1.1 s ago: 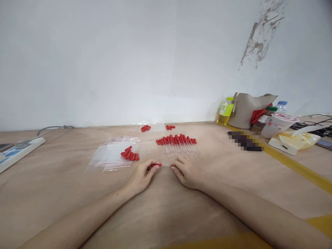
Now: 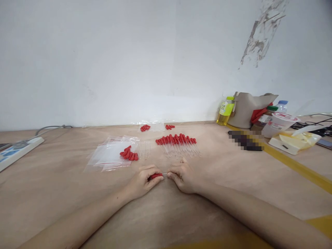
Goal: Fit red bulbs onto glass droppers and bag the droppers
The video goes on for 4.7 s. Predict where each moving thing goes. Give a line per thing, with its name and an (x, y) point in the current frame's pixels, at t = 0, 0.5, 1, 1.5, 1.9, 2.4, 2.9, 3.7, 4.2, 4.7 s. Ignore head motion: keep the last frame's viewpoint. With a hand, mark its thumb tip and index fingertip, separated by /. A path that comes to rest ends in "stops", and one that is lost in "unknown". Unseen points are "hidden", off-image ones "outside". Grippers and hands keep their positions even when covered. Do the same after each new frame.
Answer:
red rubber bulb: (156, 176) (167, 141) hidden hidden hidden hidden hidden hidden hidden hidden
clear glass dropper tube: (168, 175) (173, 149) hidden hidden hidden hidden hidden hidden hidden hidden
red rubber bulb: (128, 148) (128, 148) (128, 148) (128, 148) (128, 148) (125, 146) (150, 160) (151, 168) stops
clear glass dropper tube: hidden hidden hidden hidden hidden (150, 147) (169, 160) (164, 168) stops
left hand: (162, 176)/(163, 177) (155, 168)/(155, 163) (154, 170)/(154, 170) (154, 168)/(154, 167) (124, 145)/(122, 148) (127, 145)/(122, 148) (150, 162)/(154, 160) (155, 169)/(157, 170) (157, 172)/(159, 173) (157, 172)/(159, 172)
right hand: (169, 174)/(171, 179) (172, 151)/(175, 158) (159, 146)/(163, 147) (159, 145)/(163, 146) (151, 148)/(154, 145) (150, 146)/(153, 146) (175, 162)/(168, 160) (170, 168)/(165, 170) (169, 169)/(168, 173) (166, 171)/(167, 174)

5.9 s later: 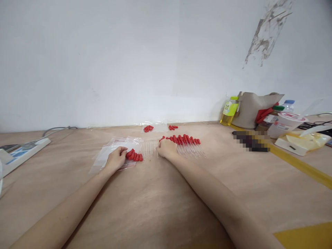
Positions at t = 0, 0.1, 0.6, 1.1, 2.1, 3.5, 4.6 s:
red rubber bulb: (126, 154) (126, 153) (128, 152) (138, 147) (159, 171) (157, 140) (158, 142)
clear glass dropper tube: hidden (155, 150) (167, 146) (178, 157) (171, 169) (159, 149) hidden
red rubber bulb: hidden hidden hidden hidden (128, 154) (127, 153) (140, 149)
left hand: (126, 151)/(128, 150) (126, 151)/(128, 151) (131, 149)/(128, 152) (139, 150)/(138, 149) (162, 171)/(164, 174) (128, 149)/(128, 150) (140, 150)/(144, 148)
right hand: (159, 147)/(161, 146) (159, 148)/(160, 146) (168, 147)/(170, 148) (182, 159)/(177, 158) (175, 168)/(171, 171) (159, 146)/(161, 149) (157, 144)/(159, 147)

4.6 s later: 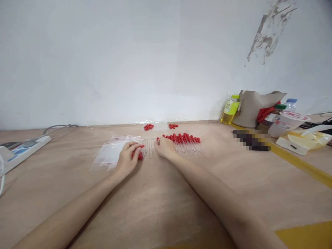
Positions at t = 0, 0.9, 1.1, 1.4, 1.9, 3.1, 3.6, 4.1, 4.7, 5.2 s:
red rubber bulb: (140, 147) (157, 165) (158, 168) (158, 171) (158, 173) (178, 136) hidden hidden hidden hidden
clear glass dropper tube: (155, 148) (169, 166) (169, 167) (170, 169) (169, 171) (182, 145) hidden hidden hidden hidden
red rubber bulb: hidden (129, 154) (129, 154) (129, 154) (129, 154) hidden (128, 152) (128, 152) (130, 144) (158, 162)
clear glass dropper tube: hidden hidden hidden hidden hidden hidden hidden (153, 148) (174, 157) (170, 161)
left hand: (140, 148)/(144, 147) (161, 168)/(162, 168) (161, 169)/(162, 172) (163, 172)/(164, 175) (163, 174)/(164, 176) (131, 148)/(131, 150) (129, 149)/(130, 150) (129, 150)/(128, 153) (129, 146)/(132, 144) (159, 164)/(160, 163)
right hand: (157, 143)/(159, 145) (175, 168)/(174, 169) (175, 169)/(173, 171) (174, 167)/(173, 170) (170, 170)/(170, 175) (180, 143)/(182, 148) (153, 145)/(157, 147) (156, 145)/(158, 147) (181, 159)/(176, 160) (177, 163)/(175, 164)

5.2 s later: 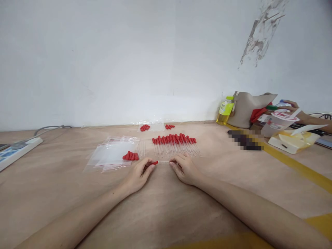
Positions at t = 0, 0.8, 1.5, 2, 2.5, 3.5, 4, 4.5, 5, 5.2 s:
red rubber bulb: (154, 163) (154, 171) (159, 154) (178, 138) hidden hidden hidden hidden hidden hidden
clear glass dropper tube: (165, 162) (166, 169) (171, 160) (183, 146) hidden hidden hidden hidden hidden hidden
red rubber bulb: hidden hidden hidden hidden hidden (125, 151) (152, 166) (153, 167) (154, 171) (154, 173)
clear glass dropper tube: hidden hidden hidden hidden hidden (147, 153) (170, 162) (166, 166) (166, 170) (167, 172)
left hand: (154, 165)/(155, 164) (158, 171)/(158, 175) (146, 160)/(147, 152) (127, 150)/(126, 151) (128, 151)/(128, 152) (127, 150)/(127, 149) (155, 168)/(156, 164) (156, 169)/(157, 168) (158, 173)/(160, 173) (158, 174)/(160, 174)
right hand: (173, 163)/(171, 165) (170, 168)/(170, 171) (172, 159)/(172, 163) (181, 142)/(184, 149) (170, 144)/(173, 147) (149, 157)/(150, 150) (175, 164)/(171, 165) (170, 168)/(167, 169) (170, 170)/(171, 173) (169, 171)/(170, 175)

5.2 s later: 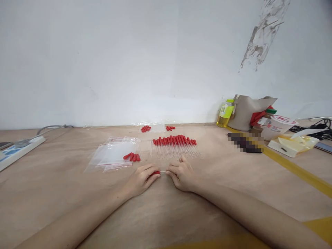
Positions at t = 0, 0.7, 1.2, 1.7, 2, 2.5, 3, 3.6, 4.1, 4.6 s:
red rubber bulb: (155, 173) (161, 139) hidden hidden hidden hidden hidden hidden hidden hidden
clear glass dropper tube: (167, 172) (165, 149) hidden hidden hidden hidden hidden hidden hidden hidden
red rubber bulb: (127, 157) hidden hidden (128, 155) (129, 154) (147, 159) (154, 166) (155, 170) (155, 173) (168, 136)
clear glass dropper tube: hidden hidden hidden hidden (148, 152) (170, 160) (165, 166) (166, 170) (166, 172) (174, 144)
left hand: (159, 174)/(161, 175) (129, 149)/(129, 148) (130, 153)/(131, 155) (130, 154)/(128, 156) (129, 154)/(127, 156) (147, 161)/(150, 159) (155, 168)/(156, 167) (157, 171)/(158, 173) (159, 174)/(160, 175) (133, 151)/(134, 148)
right hand: (169, 172)/(170, 176) (164, 148)/(166, 154) (157, 145)/(160, 146) (152, 148)/(154, 146) (149, 151)/(152, 149) (174, 162)/(170, 162) (170, 169)/(167, 169) (168, 169)/(166, 171) (165, 171)/(165, 174) (175, 144)/(173, 144)

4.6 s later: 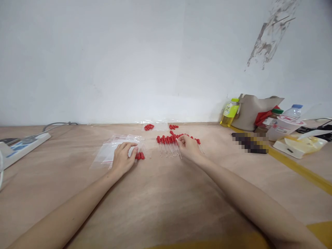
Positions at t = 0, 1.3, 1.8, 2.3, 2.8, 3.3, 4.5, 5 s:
red rubber bulb: hidden (140, 154) (142, 151) (140, 149) (157, 161) (158, 165) (162, 141) (158, 139)
clear glass dropper tube: hidden (153, 152) (169, 161) (173, 165) (171, 161) (169, 165) (168, 151) hidden
red rubber bulb: (139, 156) (139, 156) (139, 156) (139, 156) (139, 156) (139, 156) hidden (145, 152)
left hand: (137, 149)/(138, 146) (143, 151)/(147, 153) (141, 153)/(148, 149) (141, 150)/(144, 148) (160, 164)/(161, 161) (162, 166)/(164, 167) (147, 151)/(146, 151) (147, 153)/(145, 153)
right hand: (179, 143)/(177, 143) (153, 150)/(156, 148) (177, 164)/(180, 168) (177, 165)/(180, 166) (176, 162)/(176, 165) (173, 164)/(172, 168) (165, 150)/(168, 157) (156, 144)/(159, 144)

